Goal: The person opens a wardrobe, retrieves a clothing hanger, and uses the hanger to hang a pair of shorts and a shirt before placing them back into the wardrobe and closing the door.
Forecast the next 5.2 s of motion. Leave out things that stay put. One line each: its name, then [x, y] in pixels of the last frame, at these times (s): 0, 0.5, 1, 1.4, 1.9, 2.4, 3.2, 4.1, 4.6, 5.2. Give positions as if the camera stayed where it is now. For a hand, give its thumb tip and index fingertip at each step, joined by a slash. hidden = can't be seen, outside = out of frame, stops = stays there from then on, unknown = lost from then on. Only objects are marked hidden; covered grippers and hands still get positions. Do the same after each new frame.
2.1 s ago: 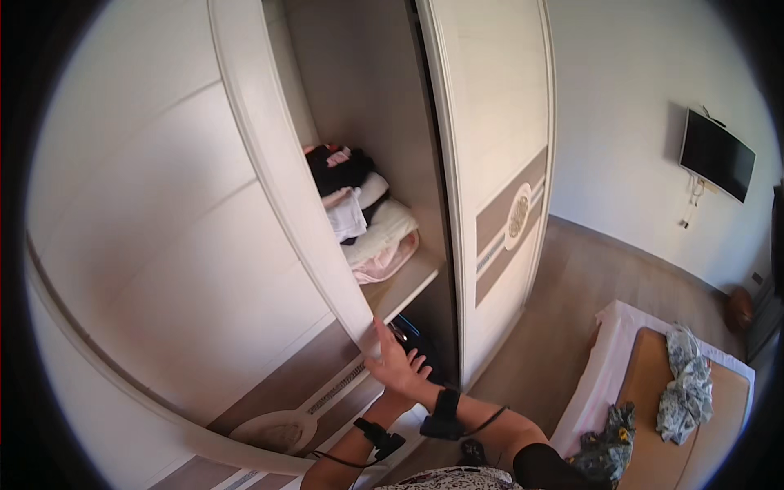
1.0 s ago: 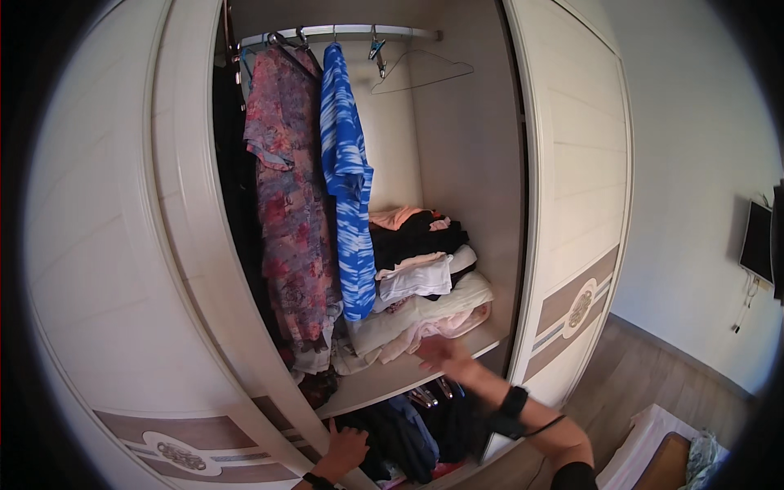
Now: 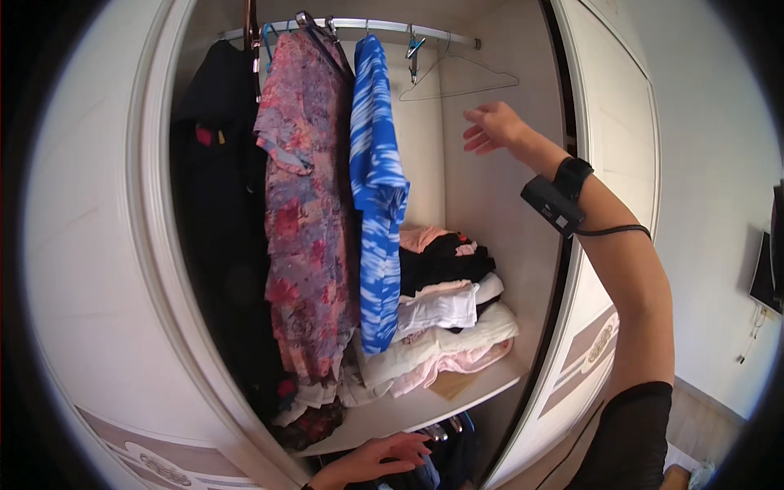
wooden hanger with blue clips: [414, 55] [414, 55] [412, 48] [411, 54] [427, 47] [460, 69] [663, 377] hidden hidden hidden
left hand: [411, 466]/[424, 441] [478, 229]/[457, 167] [408, 35]/[401, 44] [415, 30]/[419, 40] [446, 38]/[444, 41] [460, 67]/[476, 82] [676, 362]/[683, 359] unknown
right hand: [462, 109]/[466, 116] [455, 58]/[459, 67] [406, 5]/[418, 12] [395, 34]/[401, 36] [417, 23]/[417, 24] [491, 61]/[484, 53] [670, 435]/[672, 421] unknown

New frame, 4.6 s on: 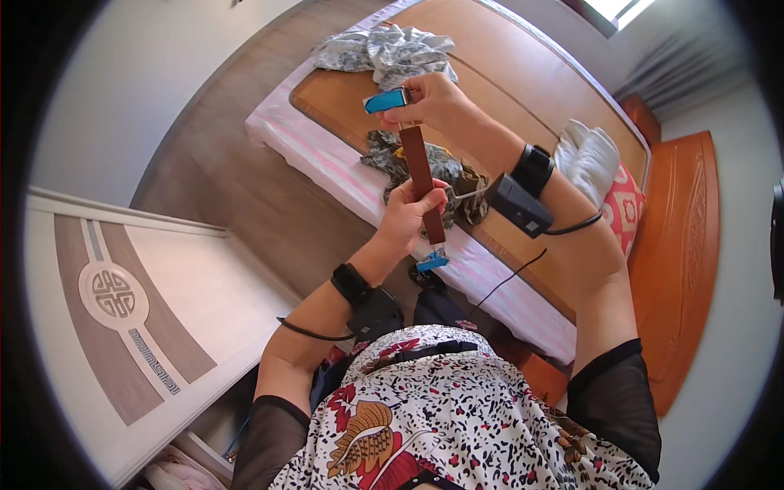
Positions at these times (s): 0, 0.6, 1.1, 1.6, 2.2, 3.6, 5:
wooden hanger with blue clips: [421, 181] [460, 215] [500, 219] [505, 229] [503, 221] stops
gray-green shorts with yellow flowers: [398, 165] [398, 165] [398, 165] [420, 181] [436, 164] [458, 141] [437, 171]
left hand: [441, 187]/[444, 182] [461, 206]/[471, 211] [414, 228]/[405, 224] [414, 227]/[406, 223] [428, 206]/[423, 200] [392, 94]/[414, 75] [470, 84]/[473, 93]
right hand: [389, 109]/[395, 97] [459, 231]/[468, 205] [503, 222]/[504, 217] [510, 235]/[514, 229] [441, 232]/[451, 202] [503, 84]/[505, 83] [482, 144]/[498, 114]

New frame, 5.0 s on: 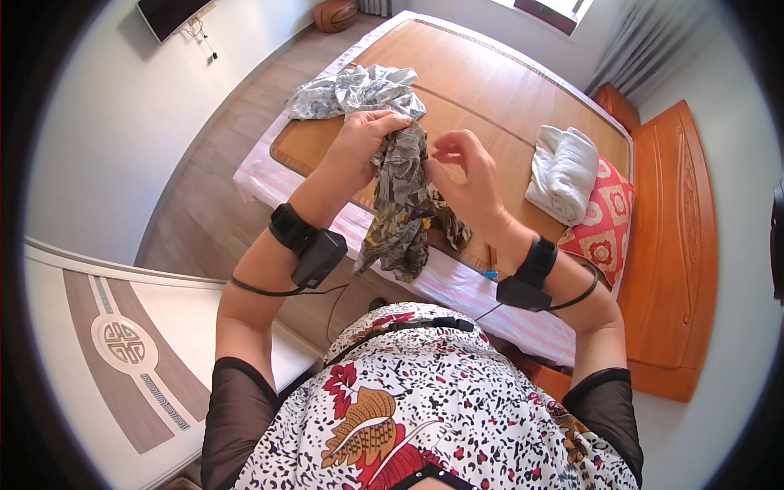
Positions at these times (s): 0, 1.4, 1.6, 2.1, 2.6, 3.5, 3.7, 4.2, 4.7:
gray-green shorts with yellow flowers: [399, 202] [427, 263] [432, 260] [438, 265] [448, 250] [458, 254] stops
left hand: [408, 115]/[412, 122] [440, 237]/[440, 233] [443, 242]/[442, 241] [439, 217]/[433, 218] [444, 207]/[445, 209] [470, 242]/[470, 232] [464, 251]/[468, 240] [451, 246]/[452, 247] [463, 252]/[460, 254]
right hand: [431, 169]/[439, 137] [444, 246]/[438, 242] [448, 252]/[442, 252] [462, 263]/[455, 268] [474, 259]/[476, 250] [486, 238]/[491, 236] [487, 241]/[492, 240] [487, 252]/[488, 247] [476, 264]/[475, 255]

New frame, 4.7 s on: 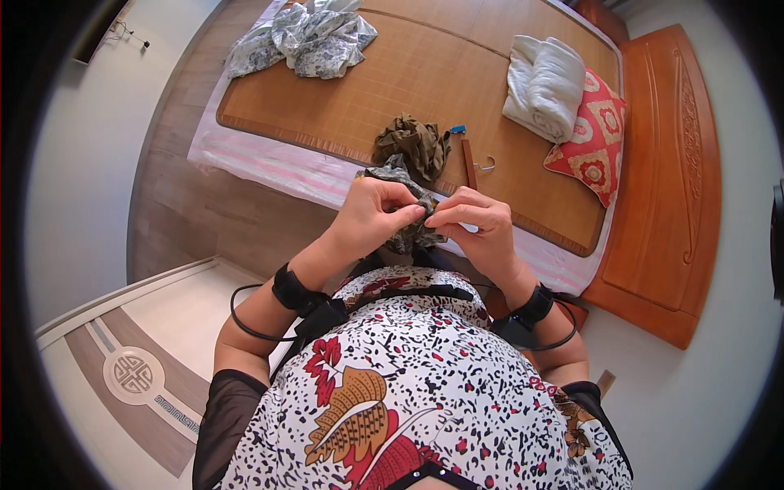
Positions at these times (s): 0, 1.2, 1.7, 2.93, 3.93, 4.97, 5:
gray-green shorts with yellow flowers: [410, 214] [402, 243] [389, 193] [372, 146] [410, 157] [401, 145] [400, 145]
left hand: [420, 210]/[417, 212] [407, 240]/[400, 213] [287, 161]/[286, 151] [224, 80]/[227, 66] [376, 162]/[389, 154] stops
right hand: [437, 225]/[433, 217] [428, 248]/[420, 225] [504, 193]/[506, 188] [544, 165]/[552, 144] [469, 170]/[469, 171] [468, 133]/[470, 131] [467, 135]/[469, 132]

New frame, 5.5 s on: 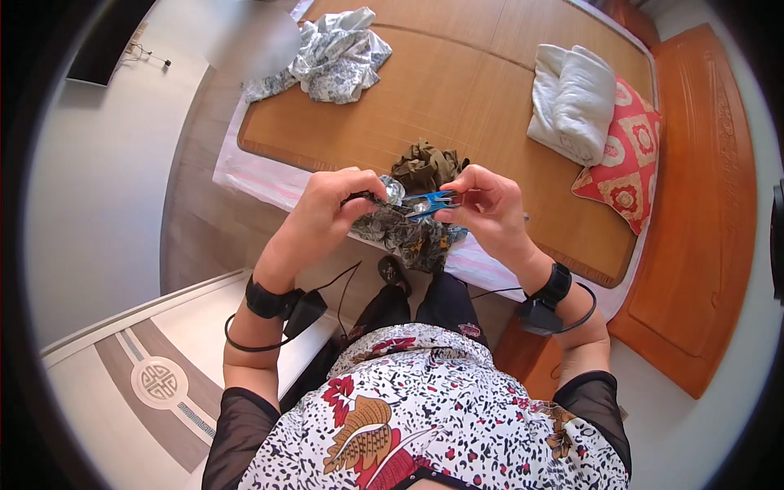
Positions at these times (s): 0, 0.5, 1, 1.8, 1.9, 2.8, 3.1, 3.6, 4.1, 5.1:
wooden hanger with blue clips: [450, 206] [437, 231] [431, 245] [443, 275] [430, 251] [354, 134] [370, 138] [387, 131] [433, 240] [409, 244]
gray-green shorts with yellow flowers: [407, 233] [398, 280] [411, 288] [355, 262] [345, 260] [376, 239] [386, 242] [381, 237] [362, 273] [357, 264]
left hand: [363, 204]/[379, 194] [360, 232]/[370, 223] [390, 249]/[389, 212] [278, 226]/[266, 183] [238, 198]/[245, 165] [242, 179]/[261, 170] [260, 185]/[278, 173] [268, 201]/[281, 187] [353, 224]/[354, 208] [338, 219]/[340, 206]
right hand: [436, 212]/[451, 197] [412, 246]/[429, 228] [405, 240]/[416, 207] [419, 254]/[389, 214] [422, 254]/[392, 223] [488, 203]/[490, 174] [511, 186]/[505, 159] [529, 148]/[517, 141] [400, 218]/[418, 178] [384, 227]/[382, 200]

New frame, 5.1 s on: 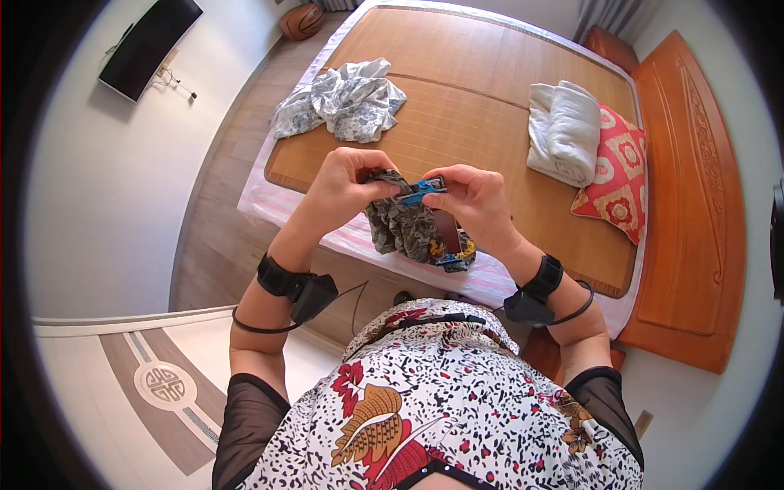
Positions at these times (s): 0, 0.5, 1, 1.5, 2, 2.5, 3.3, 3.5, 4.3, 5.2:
wooden hanger with blue clips: [443, 223] [434, 186] [442, 236] [417, 194] [390, 146] [387, 152] [376, 156] [383, 171] [419, 220] [412, 216]
gray-green shorts with yellow flowers: [407, 228] [422, 234] [384, 222] [382, 220] [408, 208] [407, 212] [401, 214] [411, 219] [443, 236] [443, 235]
left hand: [394, 190]/[396, 181] [403, 196]/[400, 181] [352, 169]/[355, 151] [301, 151]/[314, 143] [300, 175]/[313, 170] [300, 180]/[312, 174] [299, 188]/[311, 179] [322, 206]/[330, 196] [445, 184]/[451, 158] [434, 183]/[429, 169]
right hand: [428, 199]/[426, 179] [416, 184]/[419, 154] [492, 172]/[483, 170] [463, 184]/[463, 179] [497, 160]/[493, 153] [490, 178]/[490, 159] [483, 149]/[487, 155] [464, 161]/[481, 160] [458, 193]/[477, 174] [476, 195]/[475, 187]

